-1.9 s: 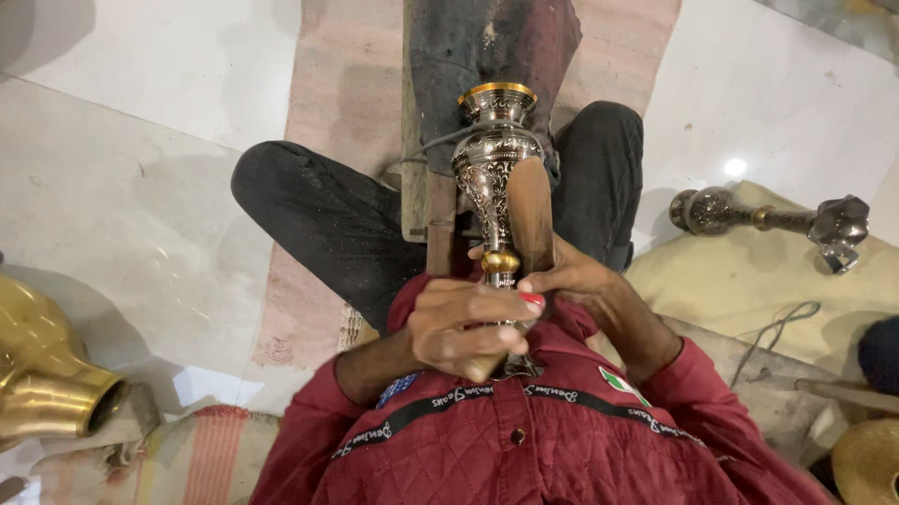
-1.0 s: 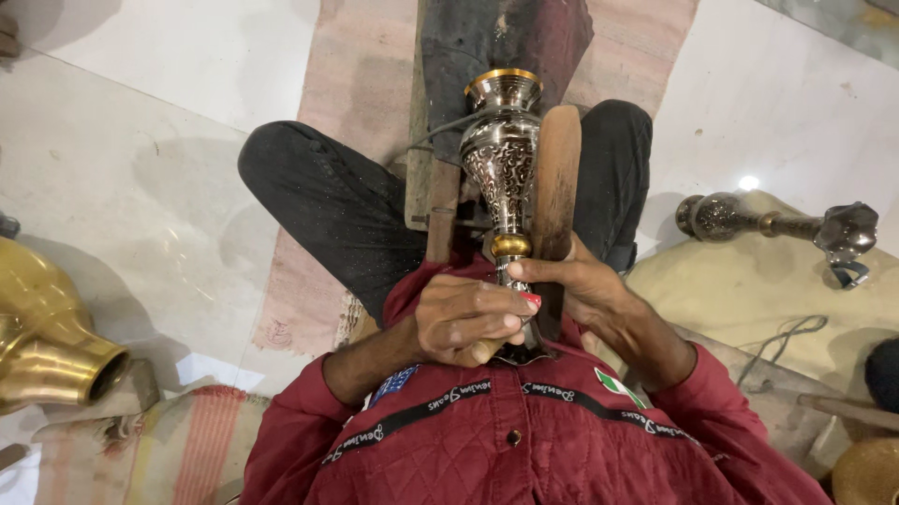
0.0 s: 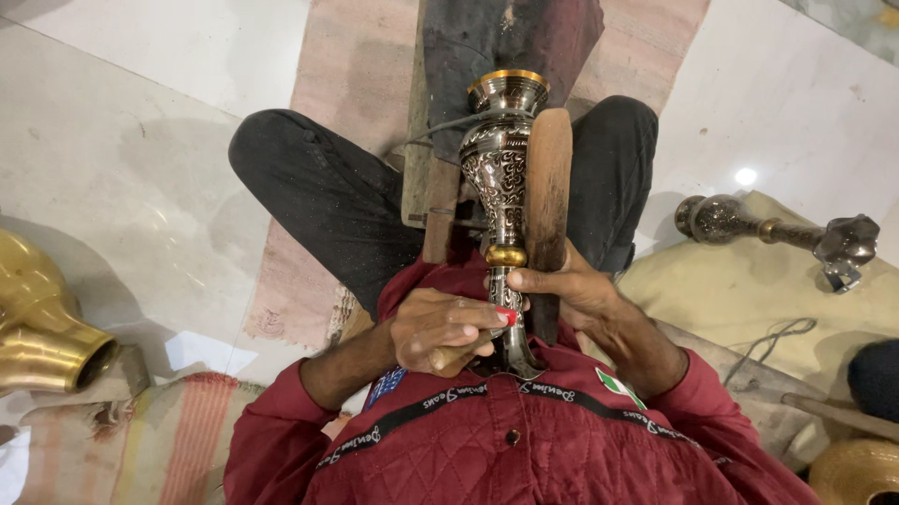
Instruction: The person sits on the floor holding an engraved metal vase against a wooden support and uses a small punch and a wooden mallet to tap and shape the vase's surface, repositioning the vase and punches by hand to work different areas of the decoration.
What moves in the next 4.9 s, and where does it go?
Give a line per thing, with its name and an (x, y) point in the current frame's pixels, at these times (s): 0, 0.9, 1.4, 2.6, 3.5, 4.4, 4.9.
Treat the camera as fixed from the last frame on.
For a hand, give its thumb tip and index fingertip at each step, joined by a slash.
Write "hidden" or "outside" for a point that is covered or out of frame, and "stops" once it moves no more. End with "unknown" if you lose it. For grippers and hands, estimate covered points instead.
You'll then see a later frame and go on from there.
flat wooden mallet: (548, 213) (653, 186) (677, 175) (709, 141) (706, 118) (692, 81) (697, 64)
small metal punch: (457, 351) (601, 83) (603, 101) (600, 84) (596, 72) (580, 55) (573, 57)
left hand: (496, 339)/(471, 324) (579, 99)/(626, 53) (582, 118)/(630, 89) (565, 83)/(627, 60) (572, 83)/(623, 44) (553, 84)/(594, 26) (547, 86)/(595, 29)
right hand: (512, 279)/(499, 243) (612, 233)/(637, 200) (629, 228)/(677, 188) (661, 202)/(720, 157) (693, 186)/(736, 124) (724, 143)/(762, 83) (742, 121)/(768, 67)

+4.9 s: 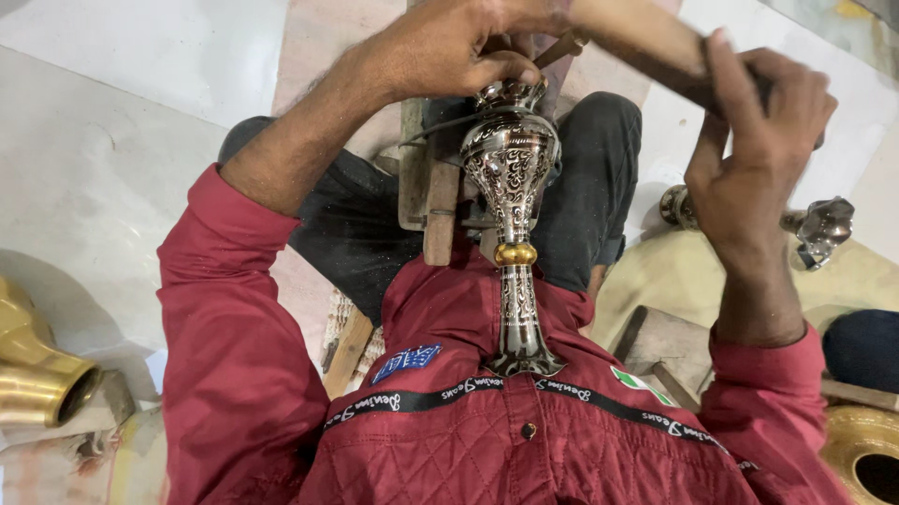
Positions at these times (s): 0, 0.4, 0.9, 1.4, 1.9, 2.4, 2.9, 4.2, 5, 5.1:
flat wooden mallet: (674, 56) (757, 51) (721, 46) (681, 21) (670, 72) (685, 68) (727, 62) (719, 79) (737, 73) (747, 71)
small metal punch: (553, 53) (554, 38) (525, 46) (515, 46) (540, 41) (576, 42) (573, 42) (575, 50) stops
left hand: (529, 83)/(574, 25) (535, 71)/(567, 8) (508, 66)/(535, 30) (506, 70)/(525, 30) (529, 63)/(519, 42) (557, 74)/(556, 36) (556, 69)/(543, 48) (560, 74)/(537, 62) stops
right hand: (718, 110)/(744, 57) (716, 105)/(748, 25) (720, 100)/(749, 26) (720, 83)/(703, 12) (696, 130)/(720, 61) (698, 121)/(721, 75) (710, 91)/(726, 40) (707, 97)/(721, 73) (704, 101)/(736, 45) (707, 97)/(738, 47)

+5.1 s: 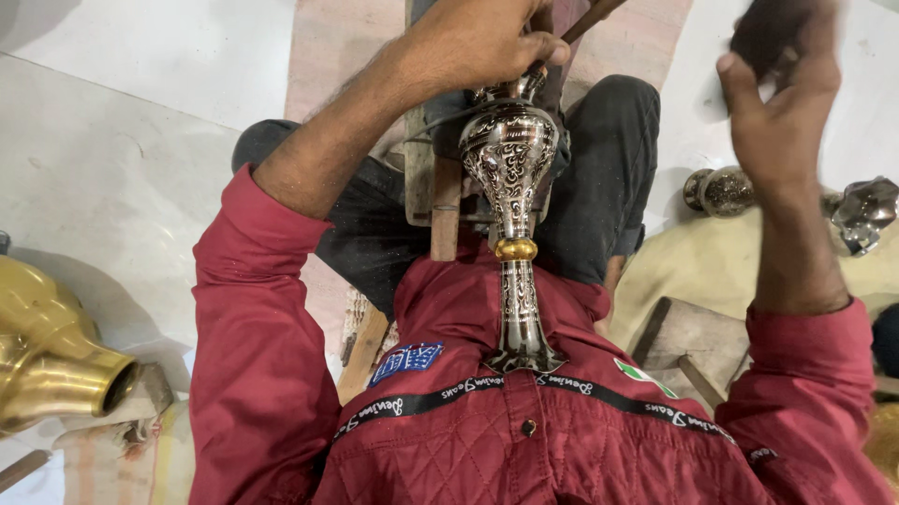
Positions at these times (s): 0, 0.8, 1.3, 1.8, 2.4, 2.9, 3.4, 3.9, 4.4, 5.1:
flat wooden mallet: (768, 35) (750, 9) (745, 24) (698, 2) (698, 2) (710, 8) outside outside outside outside
small metal punch: (583, 25) (562, 21) (568, 20) (571, 20) (574, 21) (571, 21) (541, 14) (544, 13) stops
left hand: (559, 50)/(539, 46) (548, 48)/(535, 41) (546, 48)/(531, 44) (551, 50)/(532, 43) (553, 51)/(534, 34) (552, 50)/(534, 34) (535, 46)/outside (536, 45)/outside (536, 46)/(539, 0) (537, 40)/(522, 38)
right hand: (725, 67)/(756, 9) (733, 36)/(743, 11) (745, 37)/(752, 6) (734, 40)/outside (722, 37)/outside (746, 51)/(751, 2) (753, 22)/outside outside (768, 7)/outside outside

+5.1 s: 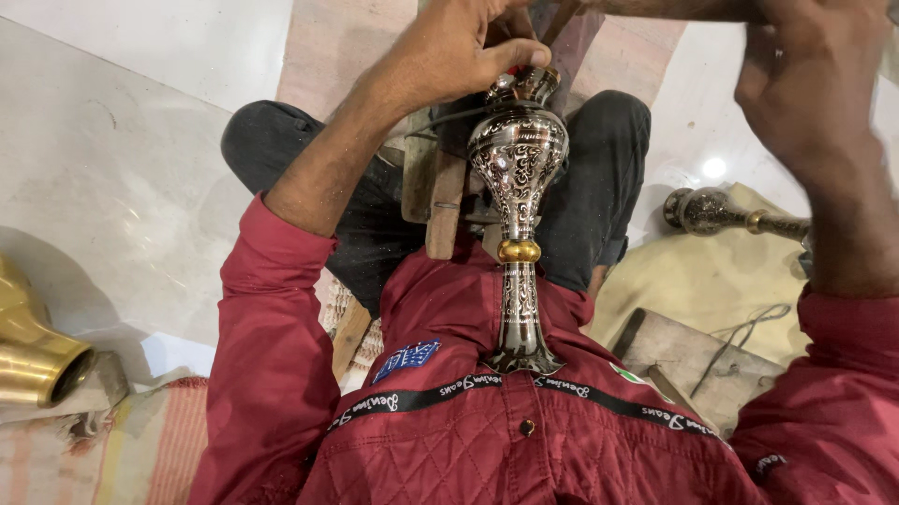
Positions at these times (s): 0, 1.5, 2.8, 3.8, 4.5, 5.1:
small metal punch: (555, 28) (512, 30) (513, 29) (511, 31) (488, 33) (487, 32)
left hand: (542, 53)/(526, 49) (519, 50)/outside (518, 50)/(503, 42) (528, 44)/(525, 39) (503, 53)/outside (506, 50)/outside
right hand: (746, 35)/(742, 22) outside/(749, 2) (765, 2)/(765, 25) (768, 31)/(779, 48) (742, 26)/(752, 45) (736, 17)/(745, 33)

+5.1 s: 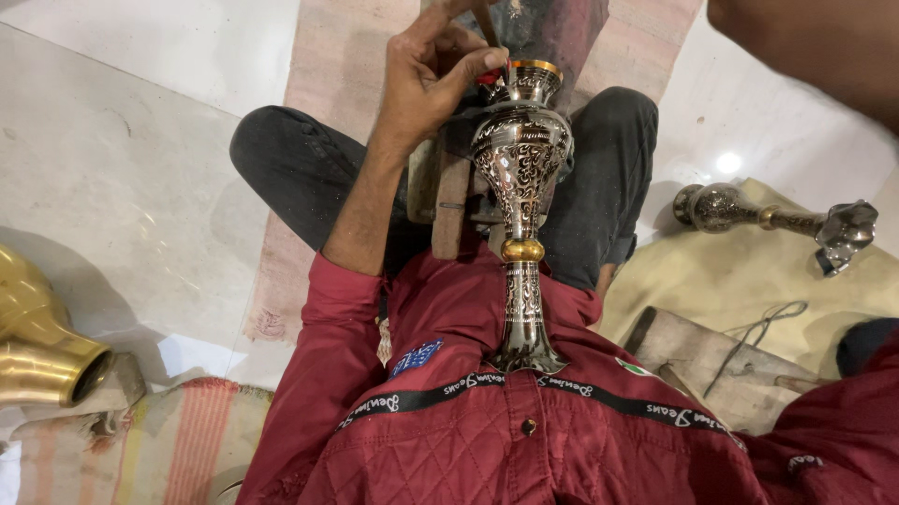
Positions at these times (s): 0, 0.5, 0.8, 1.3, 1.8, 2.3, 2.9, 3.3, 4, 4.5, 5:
flat wooden mallet: hidden hidden hidden hidden hidden hidden (559, 206) (558, 193) (560, 197) (556, 202) (687, 172)
small metal punch: (487, 31) (489, 30) (490, 30) (489, 32) (490, 33) (485, 33) (489, 308) (602, 403) (521, 398) (466, 296) (594, 40)
left hand: (507, 48)/outside (510, 49)/outside (508, 49)/outside (507, 46)/outside (509, 45)/outside (497, 47)/(500, 26) (480, 302)/(521, 284) (583, 355)/(629, 391) (540, 409)/(550, 372) (512, 300)/(517, 287) (573, 71)/(584, 29)
right hand: (741, 11)/(750, 27) (744, 5)/(752, 19) (743, 5)/(749, 18) (741, 8)/(750, 18) (744, 9)/(753, 17) (736, 21)/(746, 25) (545, 269)/(526, 238) (531, 276)/(491, 234) (513, 271)/(507, 232) (521, 273)/(510, 247) (643, 210)/(671, 186)

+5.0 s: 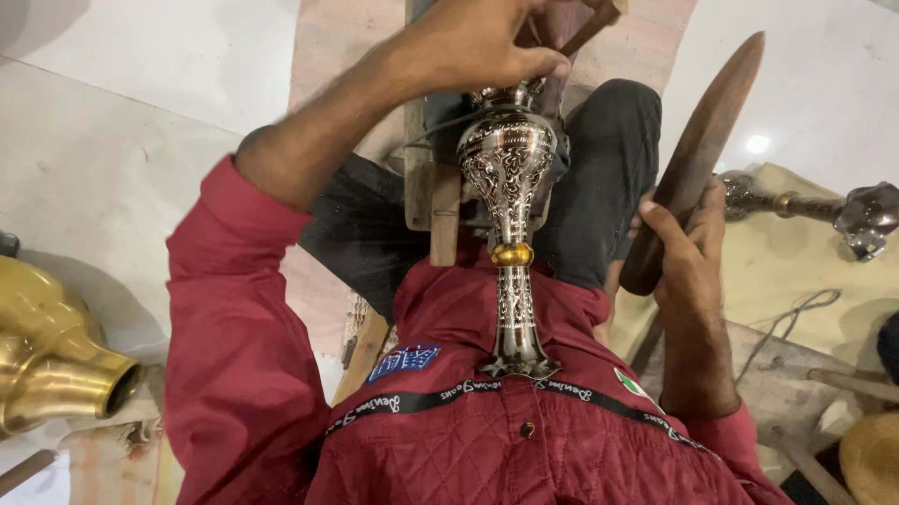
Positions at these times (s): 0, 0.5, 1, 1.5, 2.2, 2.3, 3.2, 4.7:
flat wooden mallet: (694, 161) (675, 130) (719, 124) (734, 104) (682, 87) (731, 78) (732, 69) (692, 30)
small metal punch: (584, 34) (602, 67) (600, 69) (599, 55) (593, 58) (592, 53) (575, 44) (548, 34)
left hand: (564, 66)/(573, 23) (578, 89)/(642, 41) (573, 87)/(635, 40) (565, 72)/(626, 16) (555, 59)/(621, 24) (554, 57)/(617, 17) (548, 71)/(602, 24) (528, 70)/(564, 3)
right hand: (649, 204)/(679, 177) (653, 182)/(692, 142) (649, 182)/(719, 136) (667, 173)/(716, 109) (685, 154)/(730, 92) (683, 147)/(739, 85) (710, 120)/(748, 48) (738, 96)/(740, 19)

